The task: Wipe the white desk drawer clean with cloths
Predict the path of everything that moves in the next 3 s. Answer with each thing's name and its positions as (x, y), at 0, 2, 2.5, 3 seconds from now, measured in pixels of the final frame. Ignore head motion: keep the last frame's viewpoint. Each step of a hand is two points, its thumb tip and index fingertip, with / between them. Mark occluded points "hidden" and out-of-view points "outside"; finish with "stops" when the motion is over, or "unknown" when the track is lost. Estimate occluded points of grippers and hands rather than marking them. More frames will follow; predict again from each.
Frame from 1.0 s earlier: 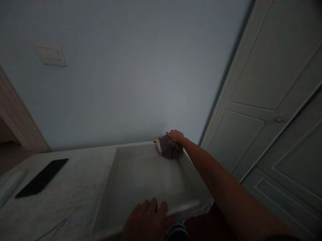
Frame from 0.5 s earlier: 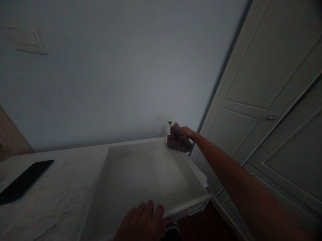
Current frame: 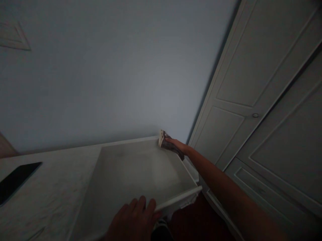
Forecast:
gray-brown cloth with cream trim: (169, 144) (155, 141) (113, 147) (147, 143)
right hand: (166, 138)/(163, 144) (141, 139)/(145, 138) (99, 141)/(107, 143) (137, 137)/(143, 140)

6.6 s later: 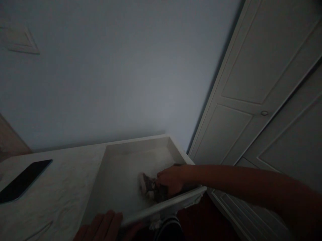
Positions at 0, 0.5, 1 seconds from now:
gray-brown cloth with cream trim: (155, 188) (161, 162) (123, 173)
right hand: (169, 200)/(160, 191) (158, 158)/(154, 152) (114, 172)/(114, 162)

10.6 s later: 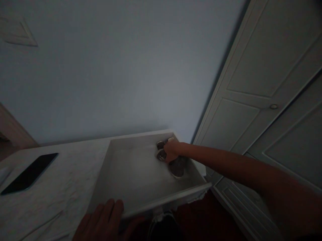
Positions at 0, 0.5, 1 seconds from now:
gray-brown cloth with cream trim: hidden (177, 180) (121, 195)

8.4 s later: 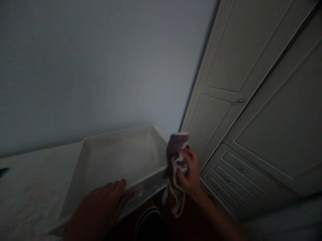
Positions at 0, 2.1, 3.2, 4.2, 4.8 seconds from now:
gray-brown cloth with cream trim: (177, 164) (144, 177) (158, 202) (160, 188) (154, 192)
white desk drawer: (121, 167) (108, 180) (108, 180) (122, 169) (123, 169)
left hand: (128, 192)/(124, 192) (130, 171)/(124, 163) (158, 184)/(164, 204) (145, 181)/(144, 174) (131, 189)/(133, 175)
right hand: (181, 165)/(183, 150) (180, 165)/(163, 155) (174, 207)/(167, 154) (152, 196)/(164, 180) (158, 191)/(162, 181)

